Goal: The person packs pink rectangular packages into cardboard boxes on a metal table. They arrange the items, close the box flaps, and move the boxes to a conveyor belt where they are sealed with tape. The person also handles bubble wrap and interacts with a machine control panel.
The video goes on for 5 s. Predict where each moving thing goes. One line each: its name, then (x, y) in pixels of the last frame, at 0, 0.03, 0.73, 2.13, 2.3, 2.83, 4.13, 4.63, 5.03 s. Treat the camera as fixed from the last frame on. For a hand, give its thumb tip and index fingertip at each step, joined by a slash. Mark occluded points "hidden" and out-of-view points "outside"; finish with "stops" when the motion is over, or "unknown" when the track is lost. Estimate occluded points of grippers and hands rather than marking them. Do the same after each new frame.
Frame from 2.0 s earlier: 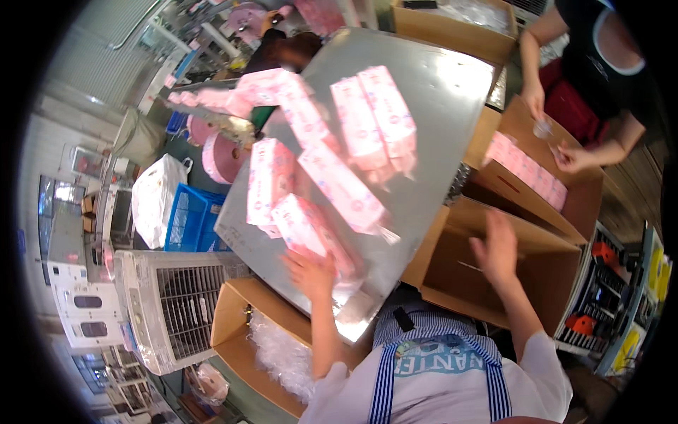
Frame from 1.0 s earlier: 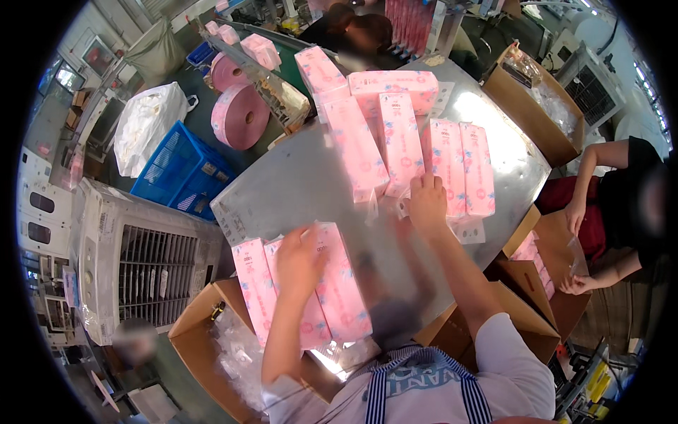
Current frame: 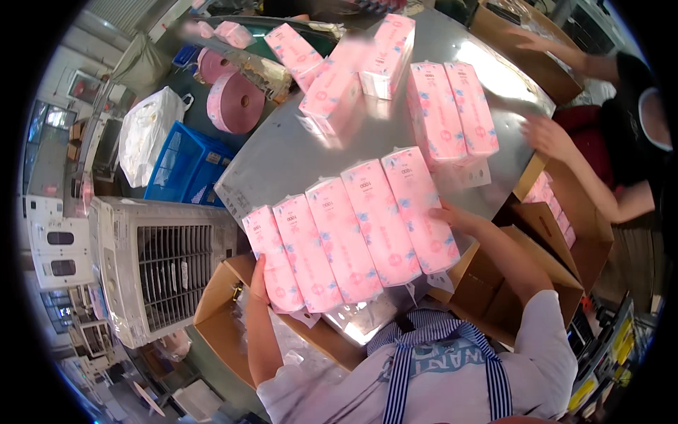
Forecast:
row of five pink tissue packs: (350, 233) (353, 237) (499, 311) (493, 287) (487, 296) stops
small clear plastic packet: hidden hidden hidden hidden hidden hidden (295, 336) (299, 345) (448, 312)
left hand: (263, 255)/(280, 253) (265, 256)/(283, 254) (446, 251)/(450, 253) (481, 296)/(481, 283) (385, 318)/(382, 310) (307, 322)/(291, 313) (306, 339)/(303, 338) (305, 346)/(303, 343) (440, 317)/(438, 309)
right hand: (428, 216)/(422, 200) (432, 218)/(426, 202) (571, 307)/(557, 313) (487, 310)/(489, 302) (472, 322)/(470, 311) (458, 338)/(458, 330) (441, 333)/(443, 326) (445, 336)/(445, 326) (455, 322)/(461, 296)

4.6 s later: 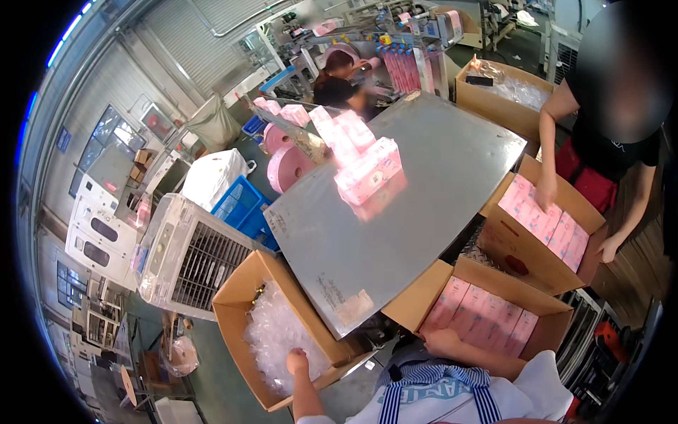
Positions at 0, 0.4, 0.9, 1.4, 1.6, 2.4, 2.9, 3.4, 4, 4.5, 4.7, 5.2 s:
pair of pink tissue packs: (363, 167) (363, 167) (362, 151) (371, 184) (380, 197) (459, 312) (463, 303) stops
row of three pink tissue packs: hidden hidden hidden hidden (352, 136) (352, 136) (352, 136) (349, 142) (359, 173) (409, 212) (499, 264) (540, 340)
small clear plastic packet: (296, 351) (421, 308) hidden hidden hidden hidden hidden hidden hidden hidden hidden hidden
left hand: (301, 352)/(300, 351) (414, 312)/(413, 306) (368, 174)/(353, 164) (365, 203)/(344, 195) (372, 217)/(362, 207) (443, 325)/(448, 301) (386, 206)/(385, 193) (361, 188)/(362, 186) (338, 201)/(348, 205) (362, 244)/(378, 244) (437, 268)/(451, 274) (469, 338)/(480, 318)
right hand: (426, 344)/(428, 337) (426, 315)/(434, 295) (494, 320)/(501, 302) (410, 192)/(408, 195) (403, 201)/(407, 199) (477, 323)/(484, 323) (437, 260)/(440, 258) (397, 184)/(398, 182) (424, 178)/(415, 188) (474, 261)/(465, 251) (550, 322)/(540, 304) (509, 361)/(523, 347)

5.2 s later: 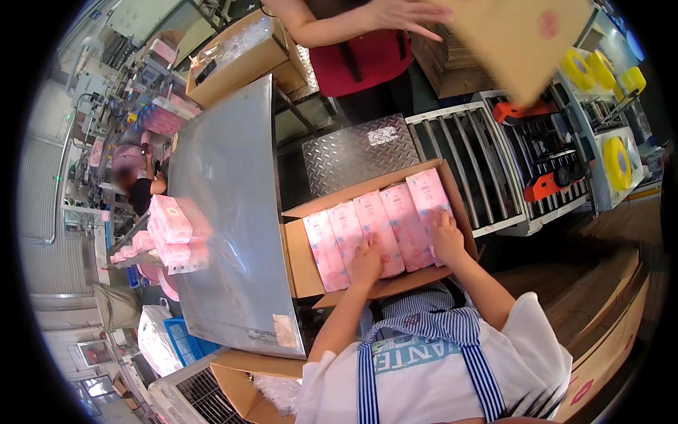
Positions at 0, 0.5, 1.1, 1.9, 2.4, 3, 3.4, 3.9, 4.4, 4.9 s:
brown cardboard box: (379, 233) (377, 236) (421, 217) (425, 217) (482, 169) (536, 135) (570, 145) (570, 145) hidden hidden
brown cardboard box: hidden hidden hidden hidden (610, 344) (610, 344) (608, 357) (612, 354) (601, 302) (424, 212)
row of three pink tissue packs: (408, 225) (405, 238) (405, 238) (405, 238) hidden hidden hidden hidden hidden hidden
left hand: (383, 257)/(372, 236) (327, 269)/(315, 260) (369, 245)/(355, 234) (389, 242)/(364, 234) (421, 205)/(404, 198) (474, 142)/(450, 131) (433, 202)/(430, 204) (426, 218)/(426, 218) (485, 244)/(486, 229) (320, 242)/(313, 241)
right hand: (437, 234)/(434, 213) (452, 232)/(450, 215) (474, 214)/(482, 197) (442, 185)/(447, 164) (504, 137)/(513, 132) (540, 166)/(546, 156) (621, 310)/(625, 318) (597, 340)/(604, 333) (561, 313)/(567, 306) (387, 228)/(380, 215)

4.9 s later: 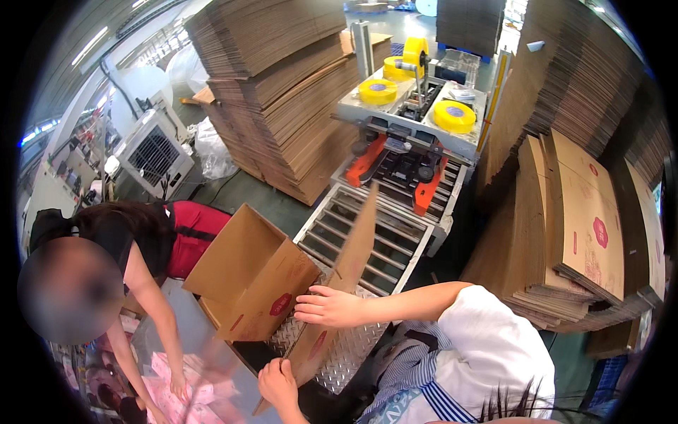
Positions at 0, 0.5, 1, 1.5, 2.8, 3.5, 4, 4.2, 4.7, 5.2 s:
brown cardboard box: (334, 291) (315, 307) (352, 312) (342, 318) (352, 314) (308, 332) stops
row of five pink tissue packs: hidden hidden hidden outside outside (197, 411) (192, 393) (194, 389) outside outside
left hand: (286, 365)/(281, 367) (259, 361)/(260, 375) (334, 327)/(328, 321) (345, 338)/(329, 328) (317, 377)/(305, 376) (245, 408)/(228, 417) outside outside outside outside
right hand: (319, 321)/(306, 316) (386, 308)/(376, 308) (436, 297)/(414, 288) (340, 278)/(334, 273) (401, 233)/(403, 229) (267, 391)/(240, 370) (180, 362)/(158, 344) (167, 369)/(165, 354) (236, 401)/(226, 386) (232, 364)/(247, 363)

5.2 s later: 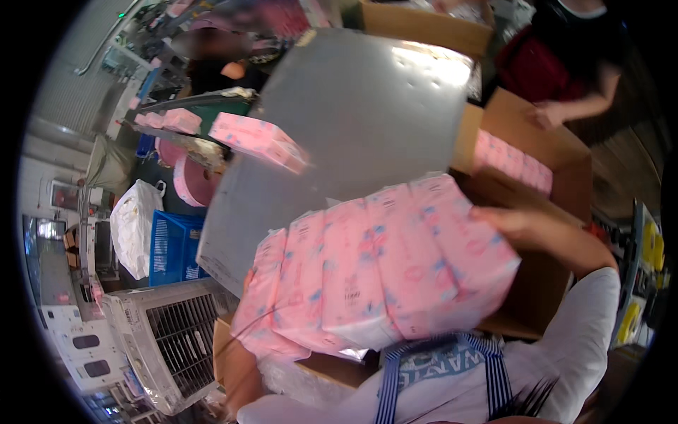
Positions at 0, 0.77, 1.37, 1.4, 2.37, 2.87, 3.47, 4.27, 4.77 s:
row of five pink tissue packs: (371, 270) (484, 270) (480, 269) (482, 270) (505, 277) (481, 272) stops
small clear plastic packet: hidden hidden hidden hidden hidden hidden (327, 362) (319, 397) (448, 316)
left hand: (273, 261)/(294, 261) (464, 281)/(456, 259) (461, 296)/(468, 277) (465, 300)/(473, 282) (516, 292)/(515, 296) (350, 311)/(343, 301) (354, 359)/(346, 356) (311, 402)/(311, 398) (433, 309)/(439, 302)
right hand: (473, 218)/(460, 222) (507, 292)/(524, 273) (506, 292)/(528, 271) (508, 294)/(530, 273) (520, 311)/(549, 284) (496, 309)/(506, 289) (373, 321)/(366, 319) (313, 389)/(310, 382) (455, 319)/(443, 298)

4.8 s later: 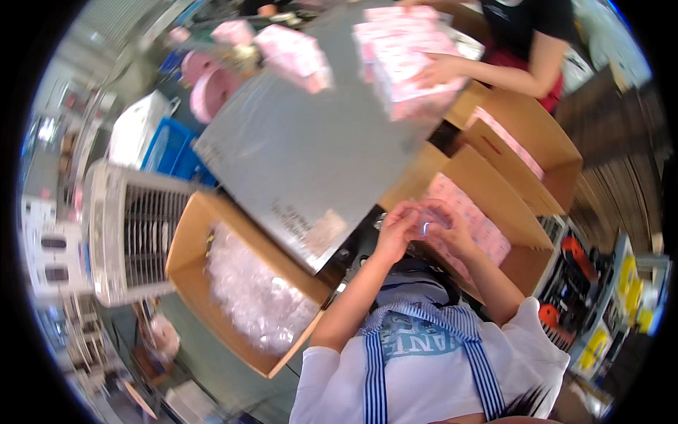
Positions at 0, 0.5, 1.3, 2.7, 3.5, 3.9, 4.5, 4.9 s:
small clear plastic packet: (424, 223) (453, 221) hidden hidden hidden hidden hidden hidden
left hand: (411, 211)/(418, 207) (453, 212)/(455, 212) (225, 239)/(213, 232) (382, 301)/(379, 291) (293, 391)/(291, 388) (273, 398)/(275, 398) (184, 345)/(185, 345) (140, 296)/(142, 295)
right hand: (432, 223)/(422, 205) (477, 229)/(481, 225) (402, 128)/(404, 113) (397, 110)/(397, 93) (250, 375)/(245, 373) (211, 360)/(208, 358) (196, 295)/(199, 294) (176, 262)/(179, 260)

